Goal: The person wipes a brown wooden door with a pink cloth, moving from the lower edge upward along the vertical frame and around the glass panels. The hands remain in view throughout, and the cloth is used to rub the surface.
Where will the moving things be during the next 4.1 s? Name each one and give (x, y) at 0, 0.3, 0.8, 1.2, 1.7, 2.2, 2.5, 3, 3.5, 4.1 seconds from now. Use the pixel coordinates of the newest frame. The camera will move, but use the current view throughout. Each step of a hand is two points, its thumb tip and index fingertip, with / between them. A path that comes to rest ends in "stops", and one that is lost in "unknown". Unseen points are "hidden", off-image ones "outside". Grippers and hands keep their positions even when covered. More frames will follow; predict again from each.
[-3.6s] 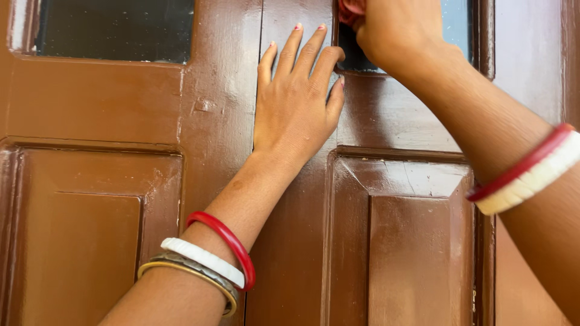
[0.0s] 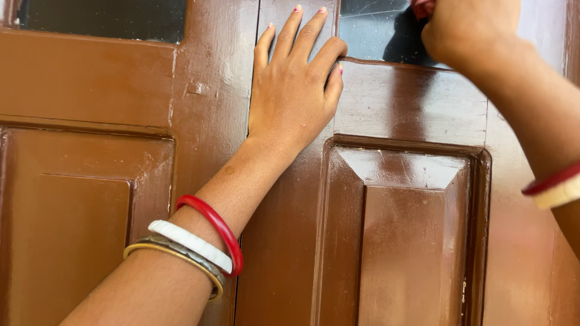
pink cloth: (422, 7) (399, 24) (362, 14) (356, 31) (318, 11) outside (291, 47) outside (247, 112) outside
left hand: (336, 67)/(340, 54) (338, 70)/(341, 53) (334, 74)/(342, 46) (299, 72)/(298, 32) (239, 60)/(213, 29) (208, 54)/(193, 39) (197, 58)/(185, 48) (201, 67)/(189, 43) (190, 58)/(183, 39) (175, 60)/(180, 36)
right hand: (435, 14)/(427, 14) (416, 44)/(396, 17) (366, 55)/(348, 21) (368, 54)/(347, 37) (319, 49)/(302, 21) (314, 10)/outside (276, 89)/(273, 41) outside (265, 136)/(226, 98) outside

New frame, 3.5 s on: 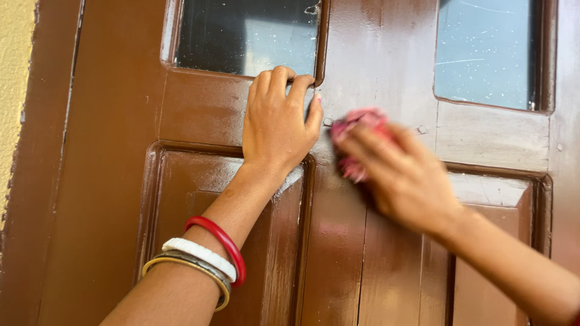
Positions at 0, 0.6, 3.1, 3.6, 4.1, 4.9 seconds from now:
pink cloth: (361, 141) (371, 4) hidden hidden hidden (418, 9)
left hand: (317, 97)/(308, 82) (303, 98)/(309, 80) (302, 81)/(310, 79) stops
right hand: (371, 160)/(347, 130) (375, 15)/outside unknown

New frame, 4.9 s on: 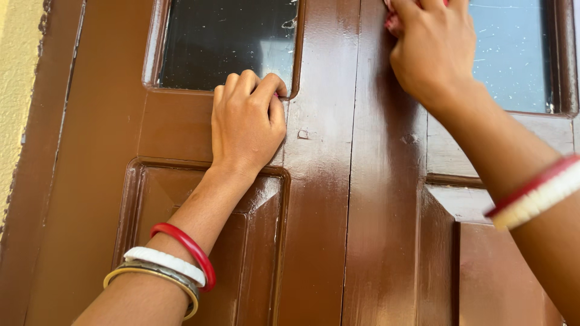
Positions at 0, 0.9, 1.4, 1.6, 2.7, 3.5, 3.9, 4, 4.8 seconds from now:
pink cloth: (395, 16) (374, 51) (276, 58) (273, 61) (186, 64) (197, 44) outside outside outside
left hand: (272, 94)/(281, 98) (225, 116)/(232, 102) (200, 110)/(209, 89) (192, 110)/(202, 90) (182, 118)/(189, 101) (191, 100)/(190, 91) (191, 95)/(194, 95) stops
right hand: (400, 32)/(387, 7) (366, 73)/(356, 53) (281, 81)/(266, 58) (273, 74)/(267, 64) (205, 74)/(178, 63) (208, 58)/(205, 49) outside outside outside

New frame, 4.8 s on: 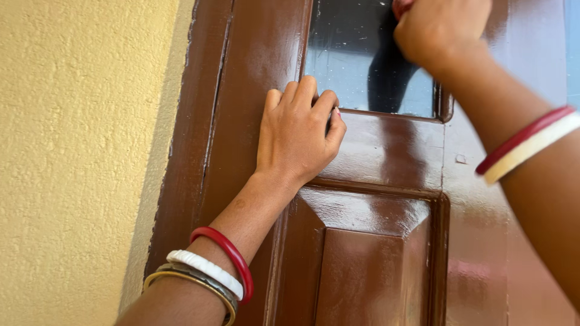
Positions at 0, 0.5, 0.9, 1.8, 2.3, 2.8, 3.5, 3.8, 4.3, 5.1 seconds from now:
pink cloth: (401, 7) (383, 59) (406, 14) (350, 76) (401, 36) (356, 11) (361, 81) (368, 82) (369, 23) (283, 68)
left hand: (335, 111)/(329, 114) (334, 112)/(329, 113) (335, 112)/(330, 114) (336, 117)/(328, 111) (340, 114)/(327, 113) (336, 100)/(326, 106) (352, 106)/(359, 69) (357, 98)/(359, 67) (346, 22)/outside (272, 97)/(276, 57)
right hand: (407, 3)/(420, 12) (400, 91)/(392, 54) (412, 17)/(418, 11) (361, 95)/(366, 67) (415, 38)/(421, 23) (354, 20)/(347, 11) (391, 104)/(387, 54) (413, 111)/(414, 97) (425, 103)/(426, 105) (353, 81)/(354, 37)

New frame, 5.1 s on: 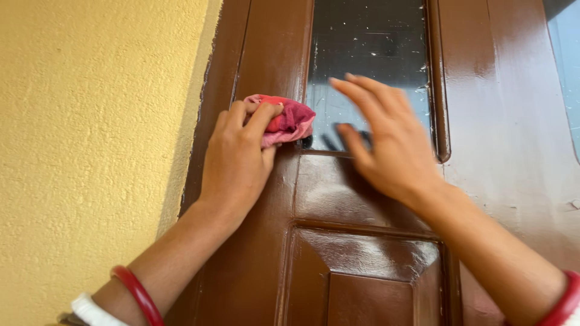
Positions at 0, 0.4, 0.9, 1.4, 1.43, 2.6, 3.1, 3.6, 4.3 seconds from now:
pink cloth: (281, 120) (259, 126) (268, 51) (252, 162) (251, 168) (241, 105) (245, 118) (246, 151) (251, 148)
left hand: (272, 145)/(274, 111) (246, 143)/(259, 114) (256, 55)/(267, 30) (242, 177)/(255, 151) (241, 185)/(256, 158) (226, 124)/(243, 89) (241, 135)/(235, 102) (236, 170)/(246, 141) (239, 161)/(246, 135)
right hand: (345, 129)/(342, 91) (276, 154)/(265, 103) (280, 70)/(275, 24) (255, 190)/(264, 135) (258, 199)/(266, 142) (253, 122)/(248, 90) (257, 128)/(255, 103) (264, 166)/(253, 133) (261, 161)/(255, 130)

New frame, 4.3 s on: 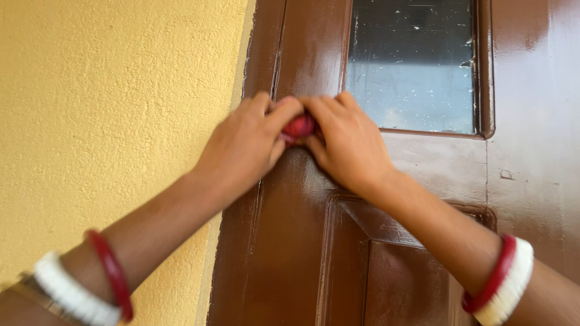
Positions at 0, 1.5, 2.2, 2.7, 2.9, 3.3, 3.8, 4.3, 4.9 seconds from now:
pink cloth: (298, 124) (303, 32) (393, 86) (402, 105) (403, 89) (402, 53) (399, 110) (425, 106) (435, 64)
left hand: (286, 136)/(294, 112) (291, 37)/(299, 12) (368, 100)/(397, 71) (384, 111)/(399, 94) (384, 98)/(401, 76) (381, 64)/(402, 40) (394, 119)/(403, 91) (394, 135)/(390, 119) (399, 125)/(383, 131)
right hand: (308, 137)/(304, 106) (310, 45)/(315, 17) (399, 99)/(398, 69) (408, 113)/(409, 97) (413, 96)/(414, 82) (410, 59)/(410, 47) (414, 112)/(407, 91) (457, 114)/(445, 89) (458, 74)/(469, 54)

